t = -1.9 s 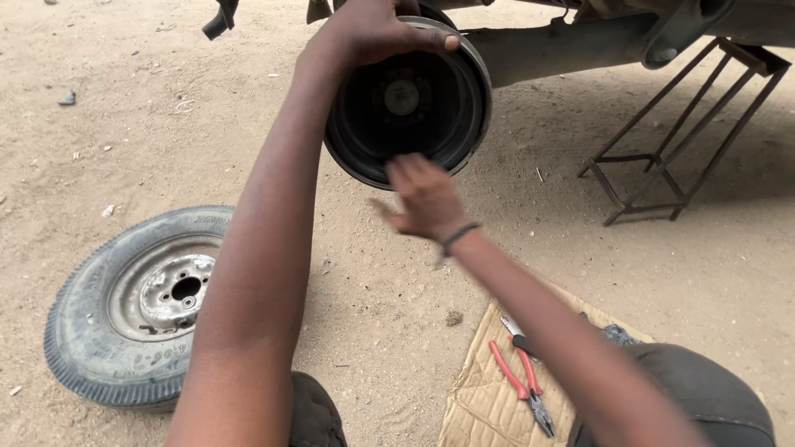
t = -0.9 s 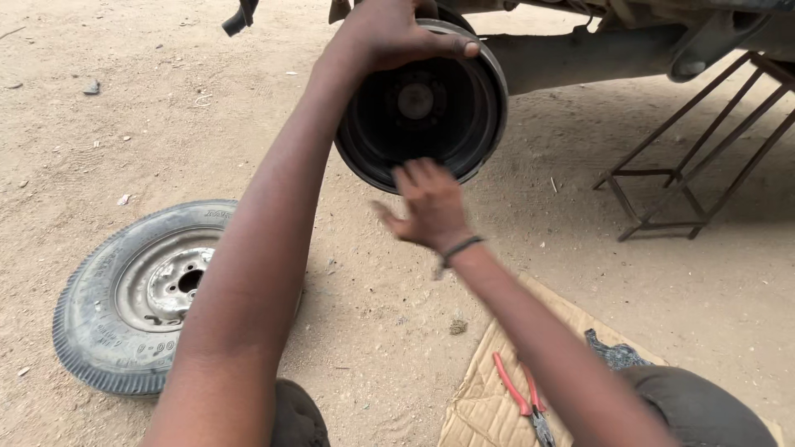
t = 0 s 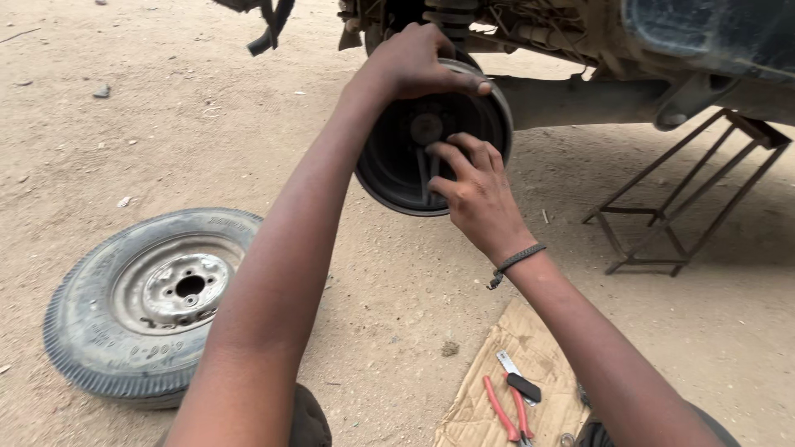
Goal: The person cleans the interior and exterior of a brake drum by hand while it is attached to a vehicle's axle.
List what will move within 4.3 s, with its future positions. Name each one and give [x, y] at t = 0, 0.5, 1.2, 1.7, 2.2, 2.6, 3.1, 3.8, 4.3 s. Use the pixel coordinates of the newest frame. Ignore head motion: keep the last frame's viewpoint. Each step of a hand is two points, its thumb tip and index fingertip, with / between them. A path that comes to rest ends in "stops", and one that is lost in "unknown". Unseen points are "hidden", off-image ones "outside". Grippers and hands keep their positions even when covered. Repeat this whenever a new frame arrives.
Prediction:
dark sandpaper piece: [427, 174] [407, 191] [406, 179] [405, 206] [404, 195] hidden hidden hidden hidden
left hand: [484, 95]/[443, 75] [483, 99]/[440, 83] [481, 104]/[444, 69] [482, 106]/[445, 66] [482, 105]/[447, 72] [476, 105]/[447, 73] [473, 104]/[443, 78] [477, 105]/[446, 68] [468, 107]/[437, 81]
right hand: [449, 188]/[437, 190] [434, 208]/[425, 197] [424, 184]/[419, 168] [426, 214]/[415, 198] [414, 209]/[398, 188] [442, 207]/[430, 203] [429, 208]/[410, 200] [430, 209]/[422, 203] [425, 215]/[416, 210]

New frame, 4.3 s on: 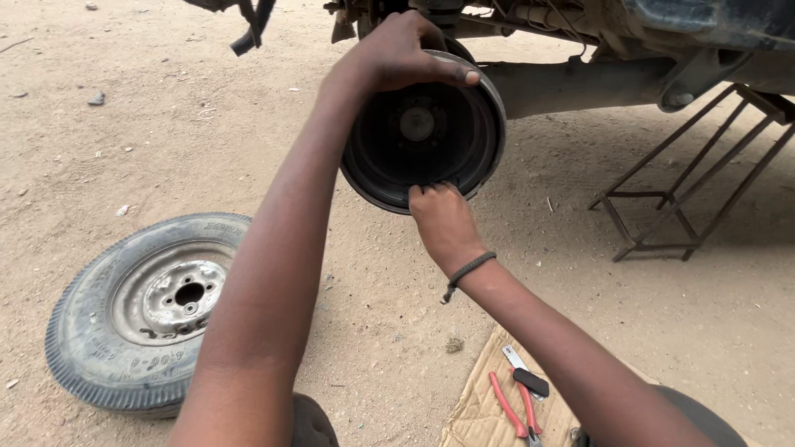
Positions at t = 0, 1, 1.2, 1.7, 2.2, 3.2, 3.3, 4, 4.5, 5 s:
left hand: [469, 89]/[435, 64] [468, 87]/[434, 63] [471, 91]/[436, 66] [471, 90]/[438, 58] [470, 87]/[438, 57] [469, 81]/[433, 53] [472, 82]/[436, 53] [449, 114]/[447, 99] [457, 198]/[482, 180] [458, 188]/[467, 166]
right hand: [430, 205]/[421, 200] [427, 188]/[419, 193] [429, 193]/[414, 185] [430, 197]/[416, 194] [444, 198]/[430, 190] [448, 185]/[448, 186] [470, 177]/[447, 172] [488, 174]/[486, 159] [488, 174]/[485, 159] [521, 153]/[533, 113]

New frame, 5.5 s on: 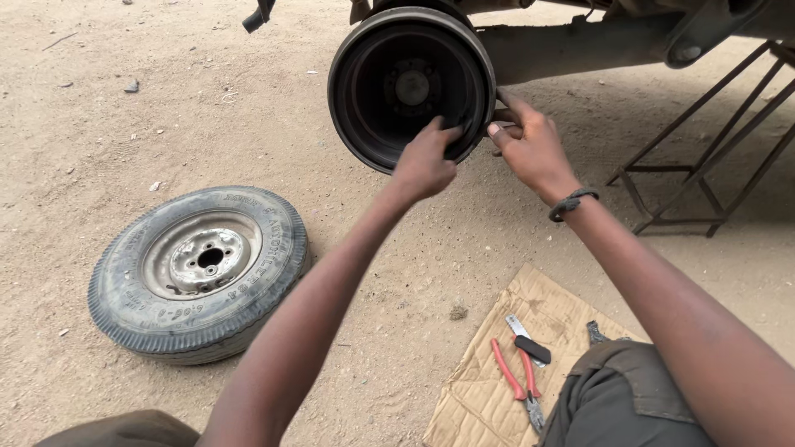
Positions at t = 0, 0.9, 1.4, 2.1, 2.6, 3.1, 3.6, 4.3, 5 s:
black brake drum: [411, 91] [411, 100] [414, 96] [417, 107] [418, 99] [414, 90] [413, 95] [418, 92] [420, 87]
folded sandpaper strip: [503, 122] [497, 124] [498, 117] [502, 120] [500, 129] [499, 132] [499, 138] stops
left hand: [441, 158]/[460, 121] [448, 173]/[452, 122] [446, 183]/[449, 130] [447, 174]/[454, 119] [460, 198]/[463, 128] [463, 170]/[468, 106] [487, 146]/[473, 97] [424, 176]/[422, 168] [461, 181]/[457, 151]
right hand: [492, 127]/[499, 89] [482, 118]/[491, 103] [488, 113]/[494, 98] [491, 114]/[494, 105] [488, 124]/[499, 119] [491, 116]/[498, 110] [492, 123]/[503, 104] [495, 123]/[500, 107] [497, 118]/[501, 94]

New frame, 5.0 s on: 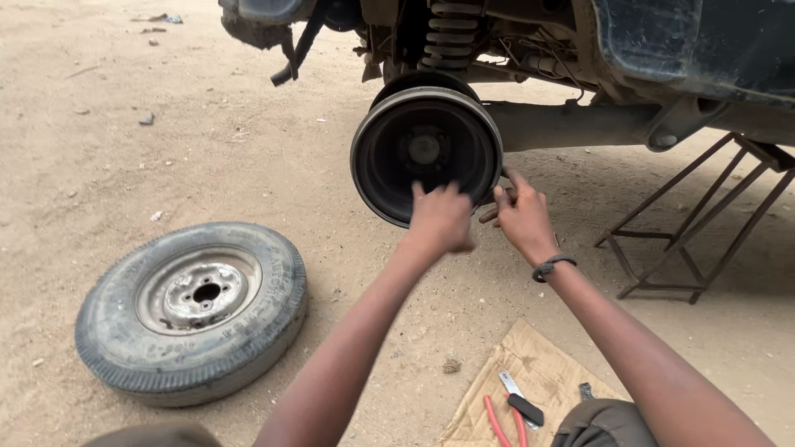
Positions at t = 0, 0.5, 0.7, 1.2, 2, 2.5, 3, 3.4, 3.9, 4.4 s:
folded sandpaper strip: [494, 210] [504, 185] [504, 185] [506, 187] stops
left hand: [460, 243]/[457, 214] [439, 247]/[428, 234] [473, 237]/[470, 184] [466, 249]/[465, 210] [424, 253]/[421, 233] [411, 238]/[413, 230] [418, 243]/[421, 234] [417, 245]/[428, 222] [415, 246]/[423, 238] [412, 237]/[422, 230]
right hand: [495, 188]/[499, 166] [492, 165]/[495, 159] [487, 170]/[487, 166] [491, 195]/[488, 202] [499, 174]/[500, 178] [497, 176]/[497, 178] [496, 177]/[495, 178] [501, 174]/[499, 176] stops

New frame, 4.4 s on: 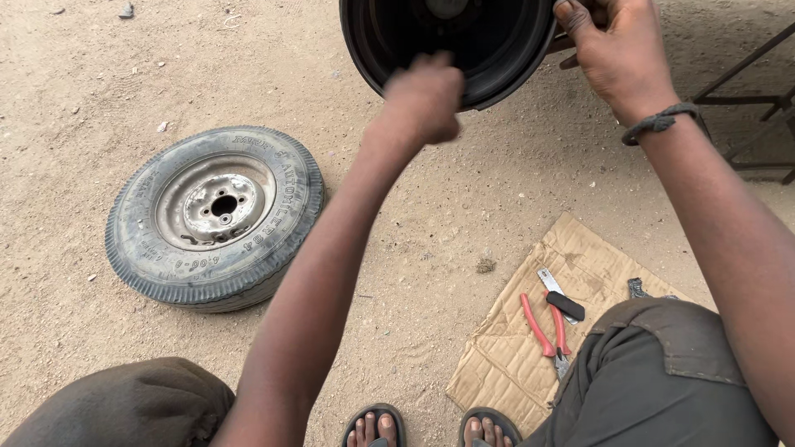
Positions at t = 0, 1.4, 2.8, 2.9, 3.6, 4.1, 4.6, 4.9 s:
dark sandpaper piece: hidden hidden hidden hidden hidden [476, 87] [470, 91] [489, 74]
left hand: [430, 122]/[443, 113] [425, 122]/[453, 96] [461, 108]/[469, 106] [469, 104]/[477, 102] [474, 98]/[483, 96] [482, 104]/[487, 91] [450, 118]/[457, 116] [473, 102]/[496, 70]
right hand: [556, 7]/[555, 14] [556, 23]/[554, 29] [554, 27]/[552, 31] [552, 22]/[552, 26] stops

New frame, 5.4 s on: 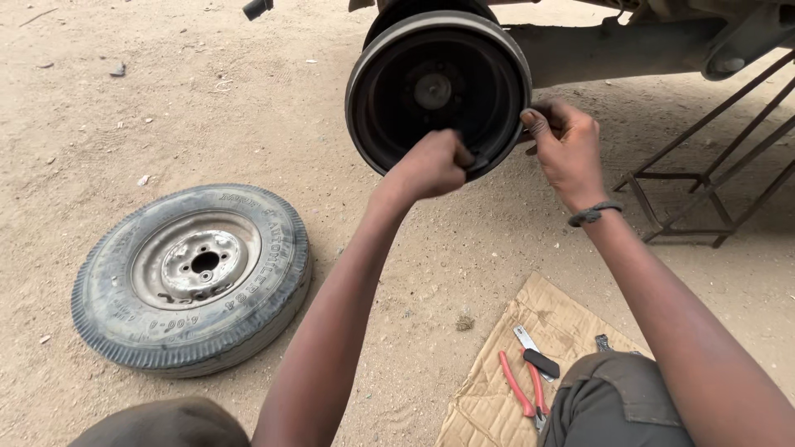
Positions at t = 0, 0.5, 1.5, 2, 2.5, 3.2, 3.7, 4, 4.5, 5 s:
dark sandpaper piece: [473, 161] [473, 151] [495, 136] [487, 143] [497, 141] [484, 150] hidden hidden hidden hidden
left hand: [452, 175]/[467, 170] [474, 168]/[476, 165] [492, 143]/[493, 130] [484, 143]/[490, 135] [496, 148]/[498, 141] [480, 161]/[483, 160] [463, 162]/[467, 157] [456, 166]/[461, 164] [460, 172]/[464, 167] [442, 162]/[449, 162]

